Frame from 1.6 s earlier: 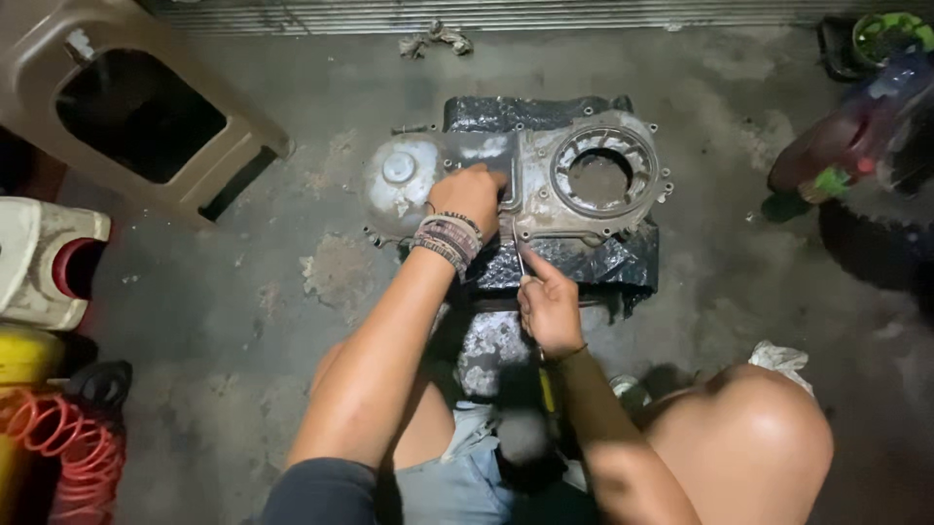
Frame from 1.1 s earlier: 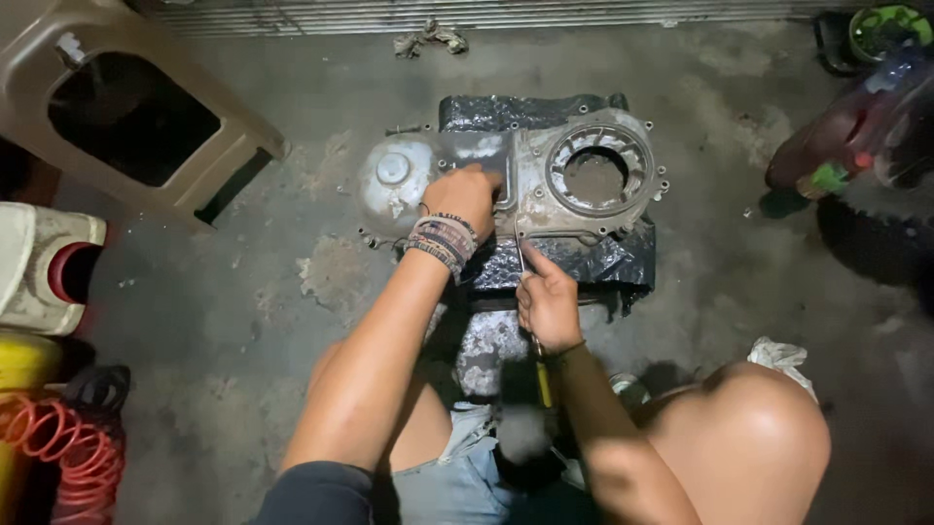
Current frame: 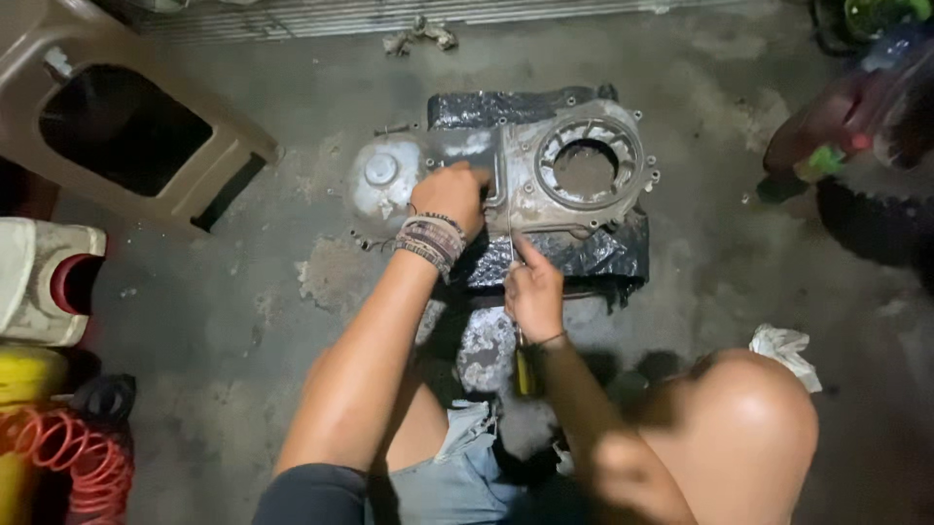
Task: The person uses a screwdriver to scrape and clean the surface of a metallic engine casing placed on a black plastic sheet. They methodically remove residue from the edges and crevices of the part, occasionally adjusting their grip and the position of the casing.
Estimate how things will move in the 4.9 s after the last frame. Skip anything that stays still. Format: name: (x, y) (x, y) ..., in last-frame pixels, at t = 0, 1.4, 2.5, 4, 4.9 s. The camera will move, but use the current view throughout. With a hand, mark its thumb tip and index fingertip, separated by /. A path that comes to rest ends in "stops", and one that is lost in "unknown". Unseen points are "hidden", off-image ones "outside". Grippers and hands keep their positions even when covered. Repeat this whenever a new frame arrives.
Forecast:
yellow-handled screwdriver: (518, 314) (507, 333) (508, 326) (519, 334) (518, 332)
left hand: (474, 209)/(486, 192) (473, 208)/(484, 194) (470, 216)/(468, 209) stops
right hand: (513, 264)/(516, 233) (504, 281)/(506, 245) stops

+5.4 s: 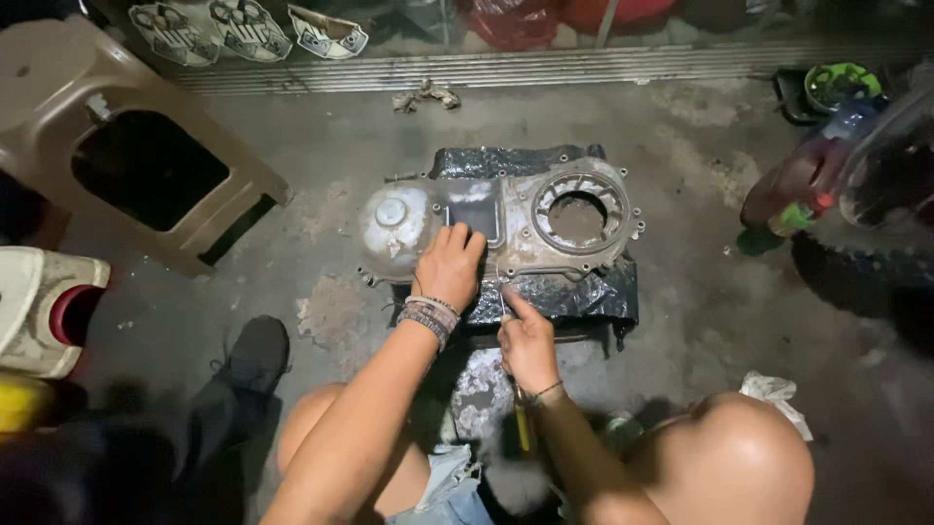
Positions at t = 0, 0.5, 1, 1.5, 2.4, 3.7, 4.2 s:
yellow-handled screwdriver: (514, 370) (518, 373) (517, 371) (525, 362) (531, 357) (543, 361) (545, 369)
right hand: (504, 318)/(506, 288) (503, 319)/(503, 287) (509, 320)/(506, 285) (512, 318)/(504, 284) (515, 320)/(499, 287) (528, 329)/(515, 298) (529, 335)/(515, 305)

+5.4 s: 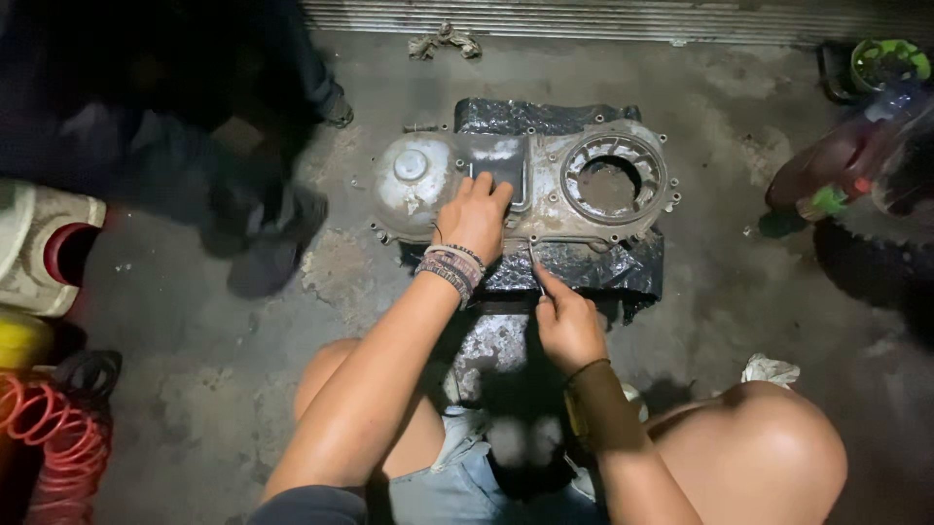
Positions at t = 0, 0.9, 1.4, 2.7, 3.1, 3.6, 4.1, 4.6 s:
yellow-handled screwdriver: (556, 344) (552, 341) (542, 338) (540, 330) (541, 297) (564, 254) (581, 190) (592, 209)
left hand: (498, 219)/(501, 203) (495, 220)/(504, 203) (497, 219)/(501, 201) (502, 214)/(497, 205) (506, 211)/(496, 204) (508, 212)/(510, 197) (514, 212)/(524, 182) (510, 209)/(524, 185)
right hand: (547, 302)/(536, 270) (537, 291)/(526, 261) (527, 297)/(515, 267) (530, 279)/(525, 246) (539, 243)/(535, 215) (545, 211)/(527, 189) (557, 160)/(537, 143) (562, 174)/(542, 159)

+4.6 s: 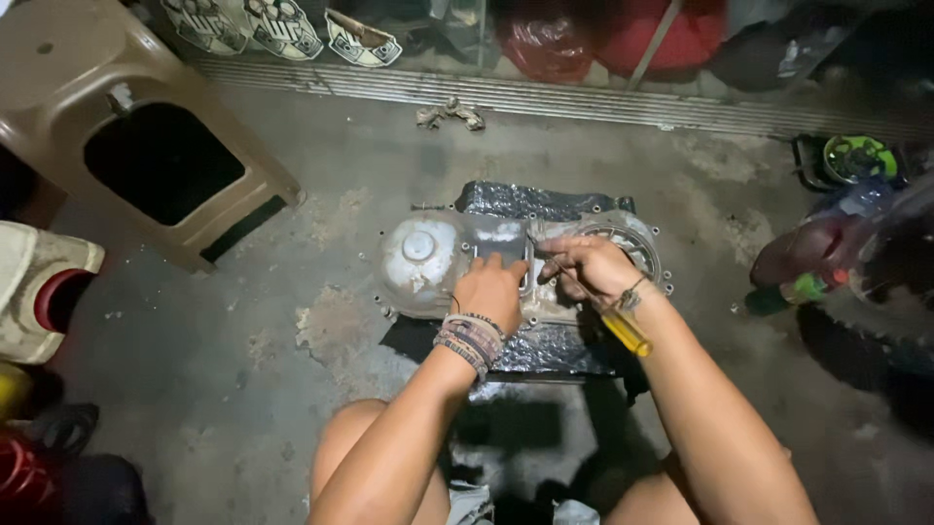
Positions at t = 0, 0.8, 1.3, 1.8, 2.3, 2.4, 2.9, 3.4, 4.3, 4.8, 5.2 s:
yellow-handled screwdriver: (588, 296) (589, 169) (568, 153) (539, 144) (564, 144) (562, 152) (537, 147) (523, 156) (568, 150) (548, 142) (551, 139)
left hand: (510, 294)/(525, 272) (512, 296)/(505, 272) (503, 292)/(485, 254) stops
right hand: (561, 262)/(541, 244) (557, 198)/(553, 197) (548, 185)/(548, 197) (531, 196)/(545, 208) (542, 192)/(551, 205) (545, 188)/(549, 202) (530, 191)/(543, 202) (522, 198)/(537, 205) (547, 204)/(551, 212) (533, 195)/(545, 205) (533, 194)/(541, 203)

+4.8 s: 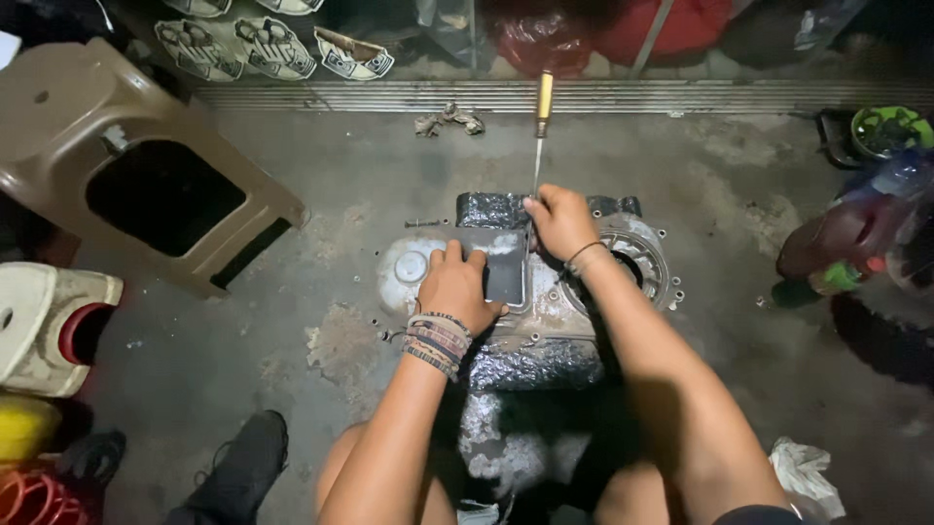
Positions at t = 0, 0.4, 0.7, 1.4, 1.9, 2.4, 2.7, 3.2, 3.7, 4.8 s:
yellow-handled screwdriver: (540, 149) (543, 145) (562, 148) (558, 170) (577, 200) (583, 253) (570, 259) (590, 241) (600, 236) (618, 234)
left hand: (499, 309)/(478, 266) (500, 309)/(477, 268) (500, 307)/(476, 267) (501, 310)/(477, 267) (501, 306)/(480, 266) (501, 306)/(479, 262) (500, 308)/(479, 264) (500, 307)/(479, 263) (491, 308)/(476, 262) (472, 300)/(461, 262)
right hand: (528, 204)/(542, 213) (528, 204)/(538, 212) (540, 199)/(542, 213) (538, 224)/(541, 231) (544, 251)/(549, 255) (544, 264)/(541, 262) (537, 270)/(539, 270) (541, 274)/(541, 273) (547, 280)/(541, 275) (554, 277)/(550, 277)

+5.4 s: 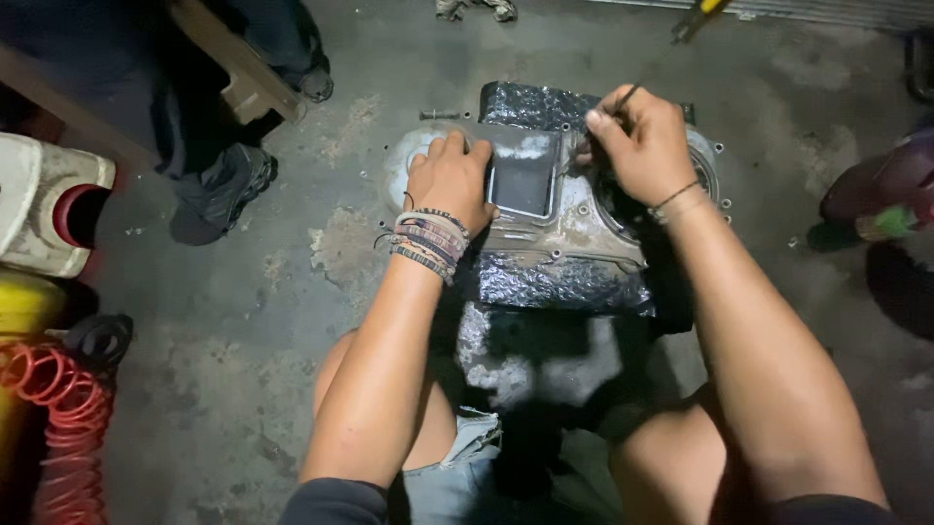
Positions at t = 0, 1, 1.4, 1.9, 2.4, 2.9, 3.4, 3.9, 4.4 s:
yellow-handled screwdriver: (664, 55) (553, 108) (576, 90) (630, 102) (588, 157) (584, 164) (580, 183) (586, 180) (593, 181)
left hand: (493, 211)/(480, 160) (488, 210)/(482, 161) (479, 208)/(475, 164) (451, 175)/(464, 169) (452, 175)/(468, 171) (454, 176)/(464, 172) (452, 172)/(466, 171) (455, 178)/(467, 172) (467, 177)/(467, 169)
right hand: (589, 114)/(599, 124) (549, 134)/(566, 138) (543, 129)/(566, 139) (561, 128)/(561, 123) (502, 179)/(502, 179) (511, 177)/(514, 180) (505, 173)/(501, 175) (505, 170)/(502, 174) (510, 186)/(508, 187)

